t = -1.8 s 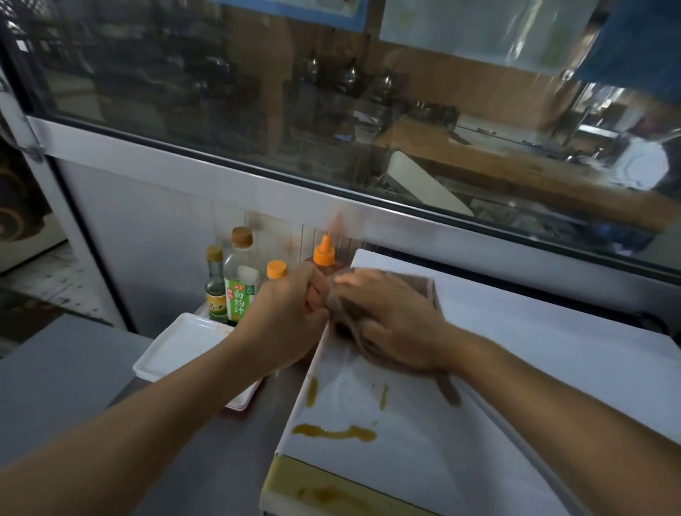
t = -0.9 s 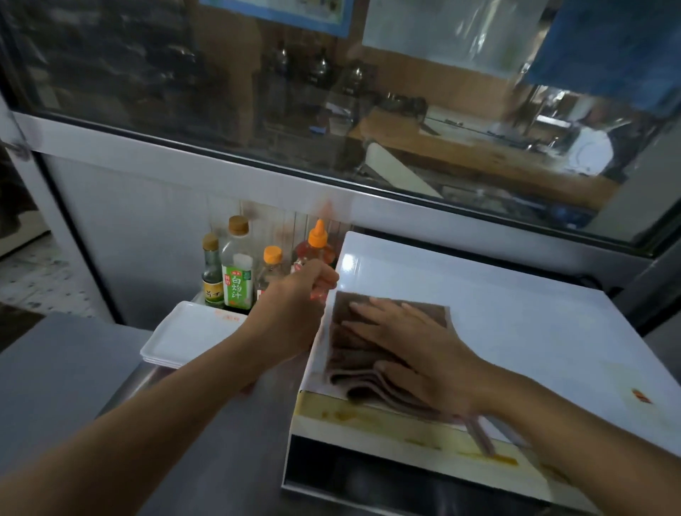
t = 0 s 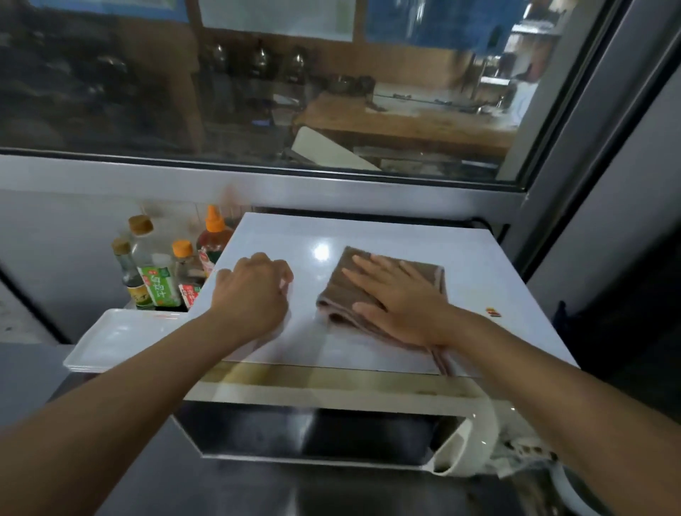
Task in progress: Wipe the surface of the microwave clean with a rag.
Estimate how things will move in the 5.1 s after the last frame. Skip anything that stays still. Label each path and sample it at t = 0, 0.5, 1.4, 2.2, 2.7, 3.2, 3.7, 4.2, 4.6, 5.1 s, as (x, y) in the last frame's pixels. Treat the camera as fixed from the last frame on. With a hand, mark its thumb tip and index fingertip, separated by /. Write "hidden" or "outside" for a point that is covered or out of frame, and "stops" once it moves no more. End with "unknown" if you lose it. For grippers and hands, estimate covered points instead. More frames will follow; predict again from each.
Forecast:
brown rag: (381, 296) (453, 281) (545, 387) (468, 373) (289, 359) (195, 356) (354, 374) (376, 371) (502, 384) (394, 373)
left hand: (280, 280)/(293, 272) (350, 295)/(367, 285) (368, 328)/(378, 316) (231, 325)/(246, 310) (175, 332)/(201, 307) (107, 333)/(133, 310) (175, 337)/(194, 296) (259, 337)/(283, 308) (313, 338)/(338, 321) (308, 328)/(320, 317)
right hand: (354, 302)/(345, 265) (431, 277)/(426, 248) (542, 401)/(525, 339) (450, 413)/(440, 343) (278, 407)/(272, 341) (152, 387)/(150, 341) (336, 404)/(324, 344) (349, 407)/(345, 345) (477, 396)/(466, 352) (370, 366)/(361, 313)

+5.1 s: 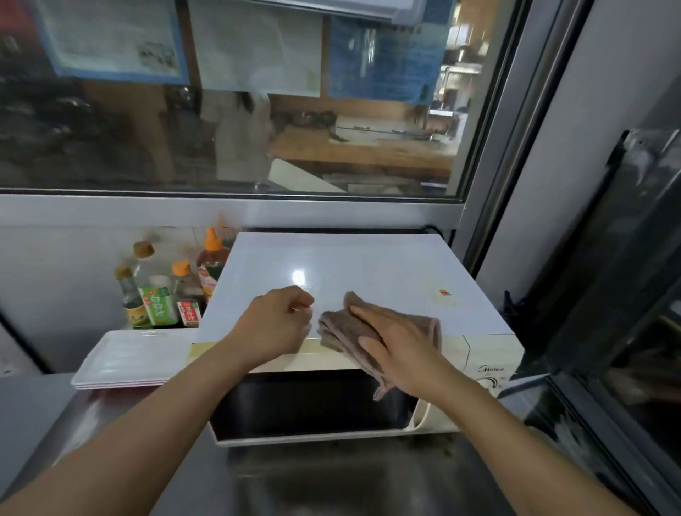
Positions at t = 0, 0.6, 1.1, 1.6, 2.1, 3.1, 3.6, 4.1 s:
brown rag: (375, 335) (365, 339) (389, 289) (480, 279) (471, 310) (437, 263) (426, 251) (337, 250)
left hand: (309, 308)/(315, 302) (337, 308)/(334, 309) (346, 249)/(342, 252) (440, 298)/(446, 287) (451, 309)/(434, 301) (378, 254)/(378, 240) (349, 249)/(348, 232) (274, 260)/(265, 250)
right hand: (357, 332)/(346, 295) (382, 305)/(377, 284) (424, 260)/(415, 233) (496, 262)/(502, 253) (477, 268)/(482, 260) (431, 251)/(428, 242) (412, 237)/(413, 231) (327, 241)/(325, 236)

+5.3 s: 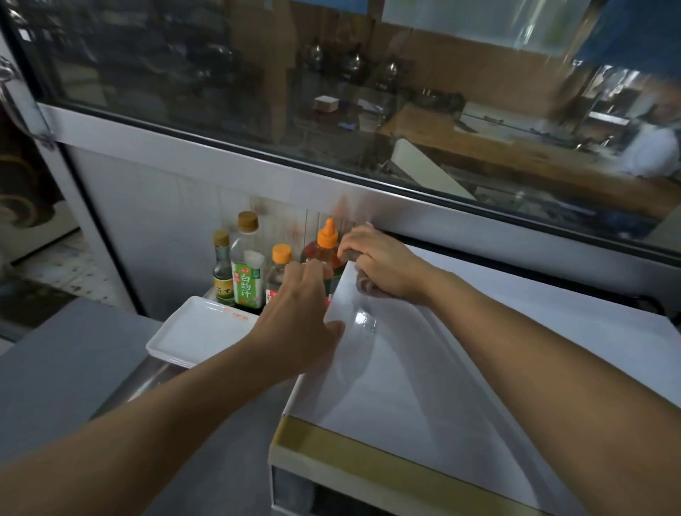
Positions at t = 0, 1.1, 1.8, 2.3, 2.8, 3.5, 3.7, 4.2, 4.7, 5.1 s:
brown rag: (367, 268) (507, 340) (596, 377) (665, 381) outside (467, 472) (565, 511) (400, 444) (299, 420) (350, 288)
left hand: (345, 316)/(334, 273) (332, 327)/(336, 320) (336, 341)/(334, 335) (406, 392)/(407, 373) (396, 400)/(400, 372) (343, 410)/(360, 374) (319, 416)/(337, 379) (263, 399)/(294, 357) (219, 361)/(256, 323) (240, 367)/(270, 322)
right hand: (353, 251)/(347, 263) (504, 331)/(479, 305) (597, 370)/(571, 324) (674, 376)/(643, 335) outside (432, 512)/(449, 406) outside/(551, 453) (364, 487)/(391, 392) (266, 414)/(279, 383) (335, 274)/(334, 260)

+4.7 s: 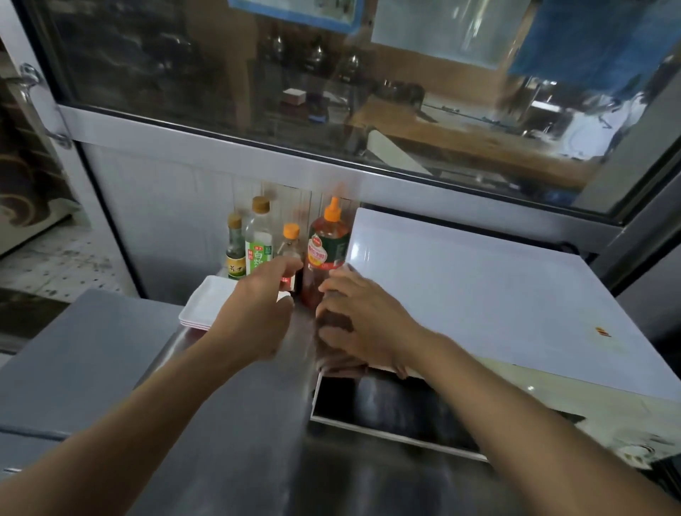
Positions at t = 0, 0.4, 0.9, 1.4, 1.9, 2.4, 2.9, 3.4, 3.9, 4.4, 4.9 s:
brown rag: (340, 332) (356, 249) (381, 333) (451, 357) (556, 384) outside outside (615, 431) (563, 463) (568, 450) (599, 511)
left hand: (282, 295)/(305, 267) (296, 299)/(312, 268) (332, 319)/(351, 288) (332, 341)/(357, 310) (451, 371)/(477, 343) (552, 409)/(572, 381) (548, 431)/(568, 386) (533, 416)/(570, 380) (528, 421)/(570, 383) (535, 421)/(569, 381) (529, 418)/(569, 382)
right hand: (320, 327)/(321, 313) (346, 239)/(341, 230) (373, 346)/(371, 294) (428, 369)/(447, 325) (543, 397)/(548, 346) outside outside (603, 424)/(624, 421) (538, 463)/(576, 463) (539, 438)/(585, 448) (588, 498)/(616, 510)

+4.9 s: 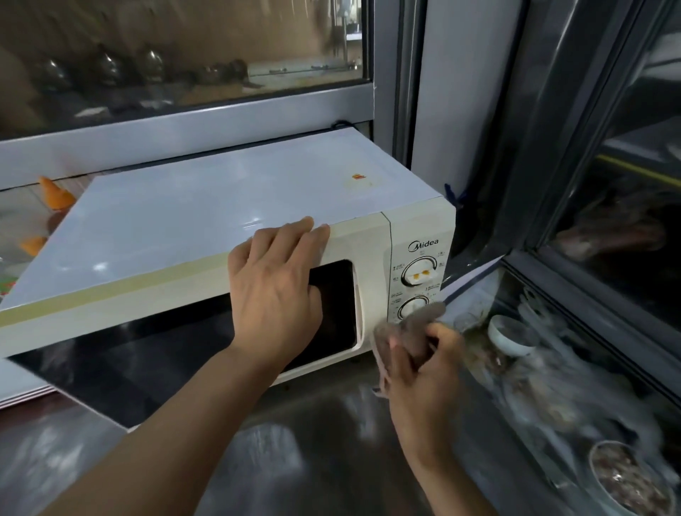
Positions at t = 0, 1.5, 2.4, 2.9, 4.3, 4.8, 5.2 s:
brown rag: (406, 338) (442, 284) (430, 242) (454, 301) (385, 300) (394, 322) (430, 305)
left hand: (296, 291)/(318, 234) (329, 258)/(335, 220) stops
right hand: (397, 332)/(417, 328) (447, 264)/(462, 254) (432, 216)/(452, 214) (451, 269)/(464, 274) (398, 301)/(394, 268) (398, 325)/(402, 292) (438, 289)/(448, 275)

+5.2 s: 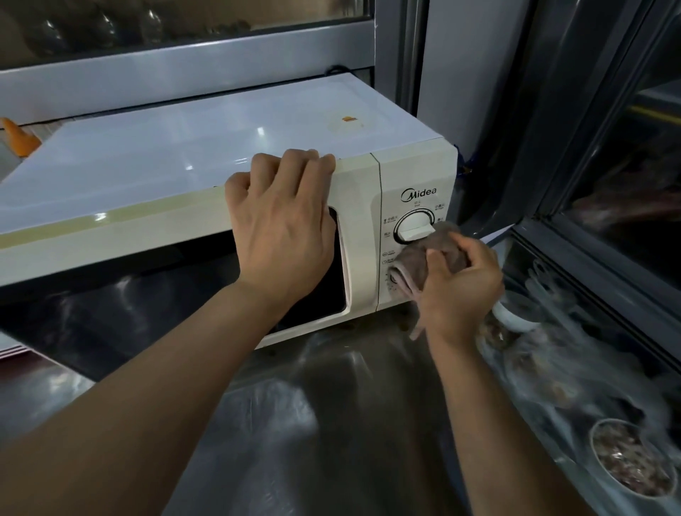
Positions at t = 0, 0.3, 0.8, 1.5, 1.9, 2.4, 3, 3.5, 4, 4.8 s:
brown rag: (426, 266) (396, 269) (438, 266) (441, 305) (428, 290) (384, 279) (381, 293) (410, 307) (407, 306) (437, 272)
right hand: (435, 248)/(448, 233) (391, 268)/(397, 246) (450, 237)/(454, 226) (446, 288)/(453, 284) (426, 286)/(430, 281) (396, 270)/(399, 251) (392, 289)/(398, 268) (416, 301)/(425, 279) (414, 304)/(426, 280) (440, 265)/(446, 244)

